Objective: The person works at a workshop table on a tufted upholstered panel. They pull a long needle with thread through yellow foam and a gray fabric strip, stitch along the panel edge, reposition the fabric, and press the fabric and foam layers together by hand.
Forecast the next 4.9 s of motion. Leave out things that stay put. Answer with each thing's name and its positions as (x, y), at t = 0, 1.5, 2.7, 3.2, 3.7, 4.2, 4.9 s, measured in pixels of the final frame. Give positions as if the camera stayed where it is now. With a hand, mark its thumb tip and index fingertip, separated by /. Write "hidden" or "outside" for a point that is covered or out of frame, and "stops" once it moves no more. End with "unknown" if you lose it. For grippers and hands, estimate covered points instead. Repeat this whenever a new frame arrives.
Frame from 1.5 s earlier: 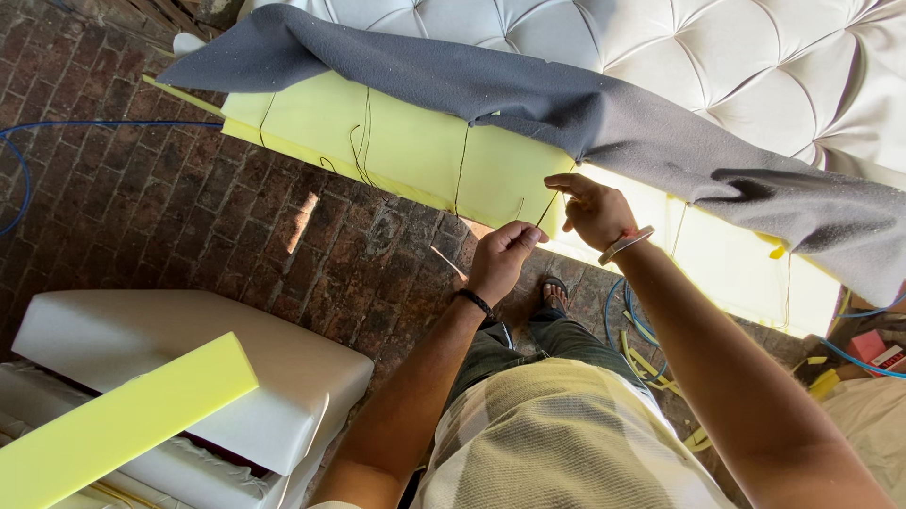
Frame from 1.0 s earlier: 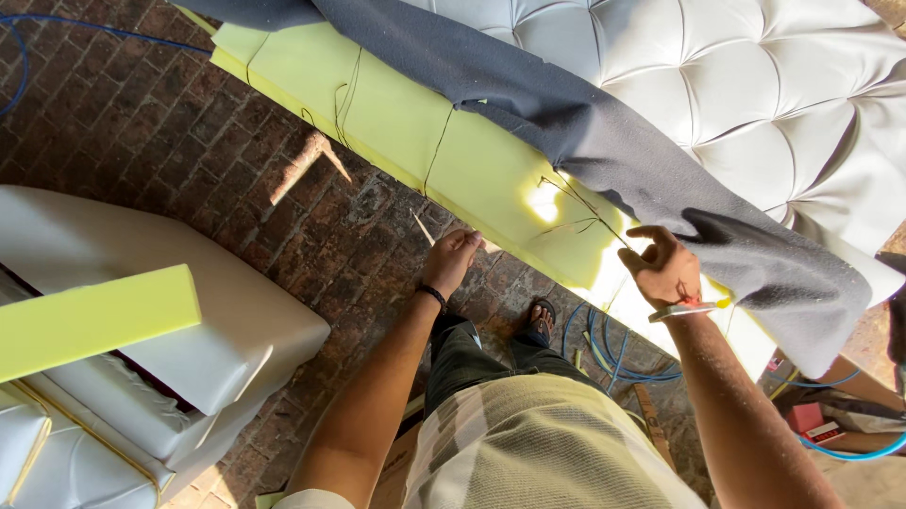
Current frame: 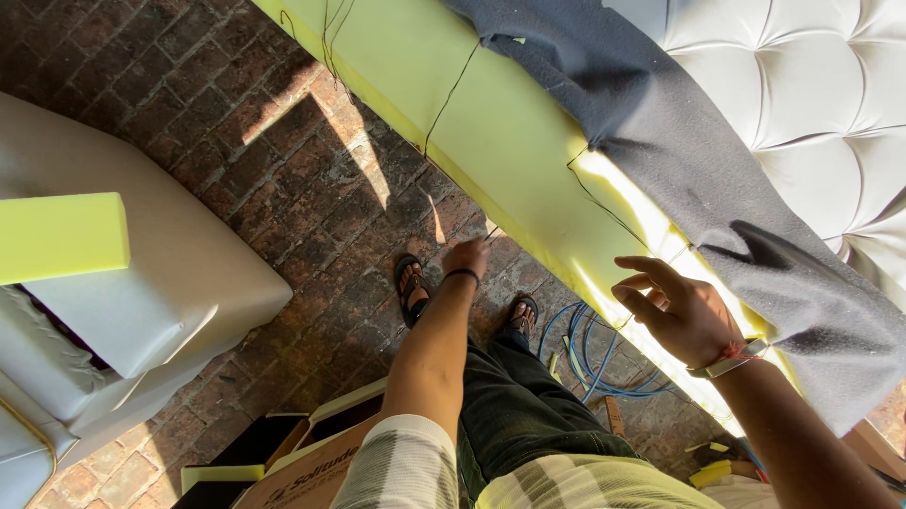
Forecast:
long metal needle: (491, 233) outside (628, 5) (512, 51) (504, 82) (506, 88) hidden
dark thread: (450, 96) (462, 95) (460, 99) (458, 85) (461, 83) (460, 93) (531, 156)
left hand: (488, 243)/(486, 246) (451, 116)/(449, 122) (448, 123)/(446, 128) (446, 121)/(447, 131) (444, 121)/(445, 130) (447, 140)/(447, 149) (429, 184)/(429, 174)
right hand: (623, 298)/(622, 267) (513, 23)/(526, 23) (517, 65)/(525, 60) (495, 56)/(491, 51) (486, 71)/(492, 74) (516, 93)/(511, 104) (542, 266)/(566, 284)

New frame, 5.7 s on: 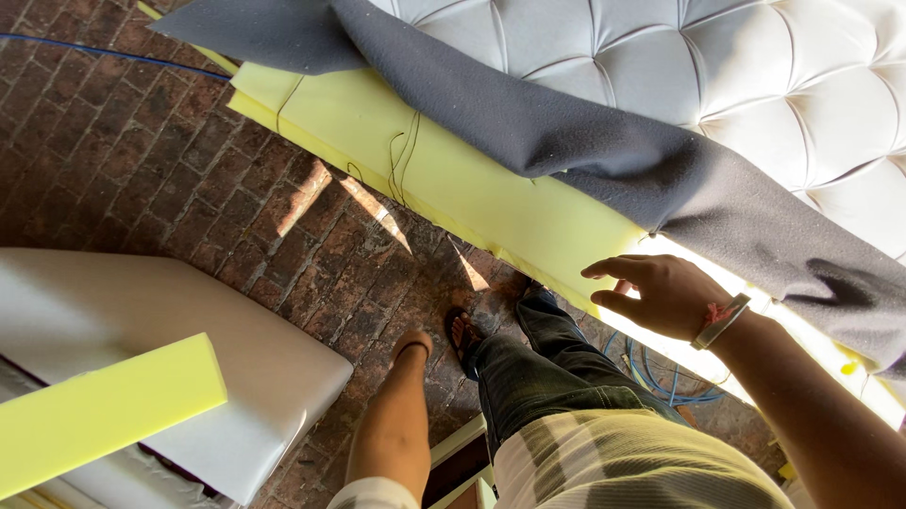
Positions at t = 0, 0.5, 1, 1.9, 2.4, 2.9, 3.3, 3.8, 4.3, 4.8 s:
long metal needle: hidden (356, 250) (465, 138) (571, 9) (500, 61) (548, 52) (530, 51) (477, 93) (444, 105) (439, 126)
dark thread: (402, 156) (402, 156) (407, 118) (428, 151) stops
left hand: (433, 338)/(423, 342) (351, 237)/(368, 235) (396, 117)/(390, 99) (421, 160)/(425, 175) stops
right hand: (593, 298)/(588, 274) (435, 308)/(426, 289) (456, 167)/(450, 172) (479, 78)/(492, 74) (443, 104)/(448, 99) (458, 97)/(458, 101) (460, 103)/(459, 100) (443, 122)/(444, 123) (434, 104)/(434, 104) (436, 121)/(443, 118)

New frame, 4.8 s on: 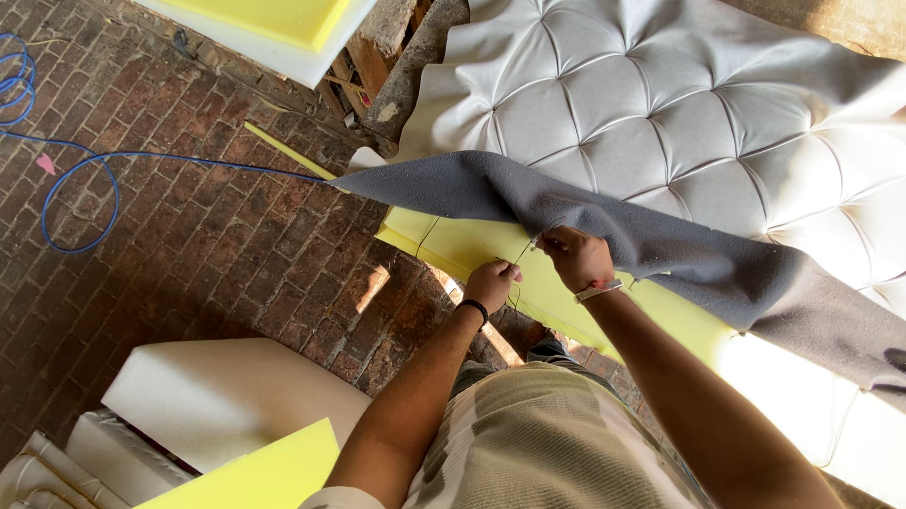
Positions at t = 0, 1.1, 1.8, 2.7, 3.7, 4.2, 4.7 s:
long metal needle: (539, 242) hidden hidden hidden (440, 196) (480, 165) (518, 136)
gray fabric strip: (715, 271) (715, 271) (715, 271) (715, 271) (715, 271) (679, 254) (684, 243)
dark thread: (522, 254) (514, 255) (593, 287) (578, 260) hidden hidden hidden
dark thread: (426, 236) (426, 236) (426, 236) (426, 236) (424, 227) (443, 200) (434, 209)
left hand: (517, 266)/(519, 277) (503, 262)/(511, 275) (476, 305)/(484, 305) (517, 287)/(514, 283) (418, 242)/(421, 233) (449, 238)/(434, 218) (428, 217)/(427, 217)
right hand: (538, 239)/(541, 234) (528, 264)/(519, 242) (642, 349)/(653, 364) (641, 306)/(638, 287) (468, 259)/(471, 240) (474, 166)/(481, 174) (509, 144)/(500, 146)

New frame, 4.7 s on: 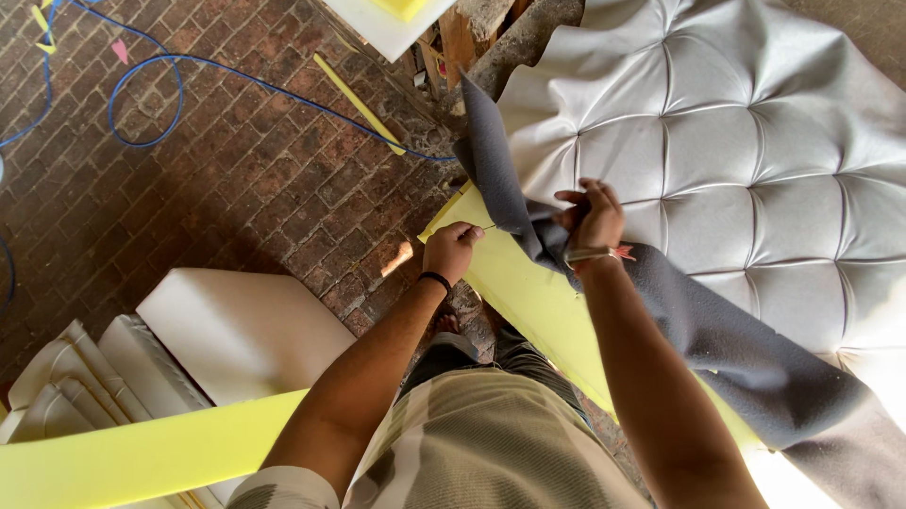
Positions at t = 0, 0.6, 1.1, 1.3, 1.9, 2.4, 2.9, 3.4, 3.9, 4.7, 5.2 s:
long metal needle: (602, 177) (654, 199) (550, 240) (541, 222) hidden hidden hidden hidden hidden (470, 227) (485, 224)
gray fabric strip: (757, 368) (754, 396) (754, 396) (754, 396) (754, 396) (754, 396) (756, 398) (743, 385) (776, 409) stops
dark thread: (488, 228) (526, 230) (508, 231) (508, 229) (505, 241) (524, 235) (497, 239) (488, 242) (415, 263) hidden hidden
left hand: (479, 232)/(478, 229) (494, 225)/(521, 216) (495, 228)/(519, 217) (494, 230)/(517, 219) (513, 246)/(514, 234) (500, 240)/(502, 232) (490, 241)/(489, 243) (466, 245)/(466, 244) (395, 267)/(399, 272) (385, 274)/(391, 274) (378, 259)/(382, 260)
right hand: (589, 184)/(579, 181) (544, 218)/(559, 223) (516, 233)/(521, 228) (519, 225)/(523, 221) (506, 235)/(510, 230) (555, 225)/(553, 228) (501, 246)/(507, 230) (514, 244)/(510, 233) (439, 267)/(433, 251) (476, 253)/(484, 248) (489, 242)/(495, 242)

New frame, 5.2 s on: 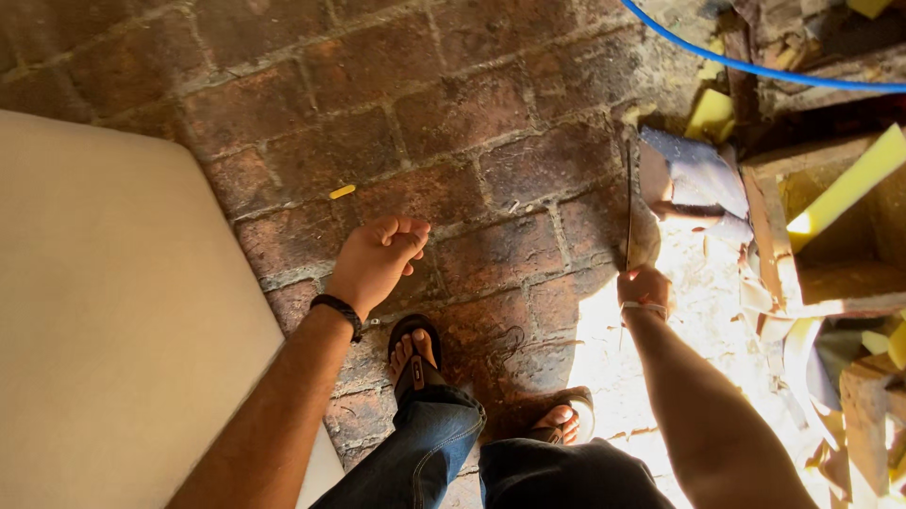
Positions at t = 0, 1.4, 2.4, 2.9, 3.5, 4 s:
long metal needle: (628, 226) (493, 310) hidden hidden hidden hidden
left hand: (423, 232)/(427, 231) (423, 444)/(429, 388) unknown
right hand: (620, 265)/(627, 266) (449, 365)/(447, 348) unknown

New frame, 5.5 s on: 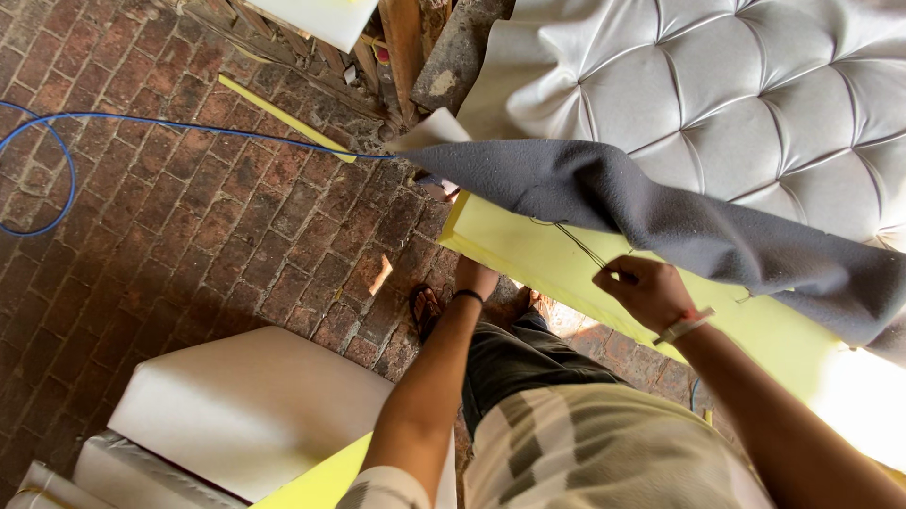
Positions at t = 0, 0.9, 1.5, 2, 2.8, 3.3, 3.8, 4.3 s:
long metal needle: hidden hidden hidden outside outside outside outside (904, 431)
dark thread: (578, 243) (329, 275) hidden hidden hidden hidden hidden hidden
left hand: (503, 247)/(499, 240) (317, 290)/(313, 298) outside outside (839, 427)/(826, 420) (817, 387)/(813, 383) (808, 389)/(810, 382) (805, 387)/(805, 381)
right hand: (599, 281)/(604, 276) (548, 290)/(544, 272) (653, 372)/(665, 347) outside outside outside outside outside

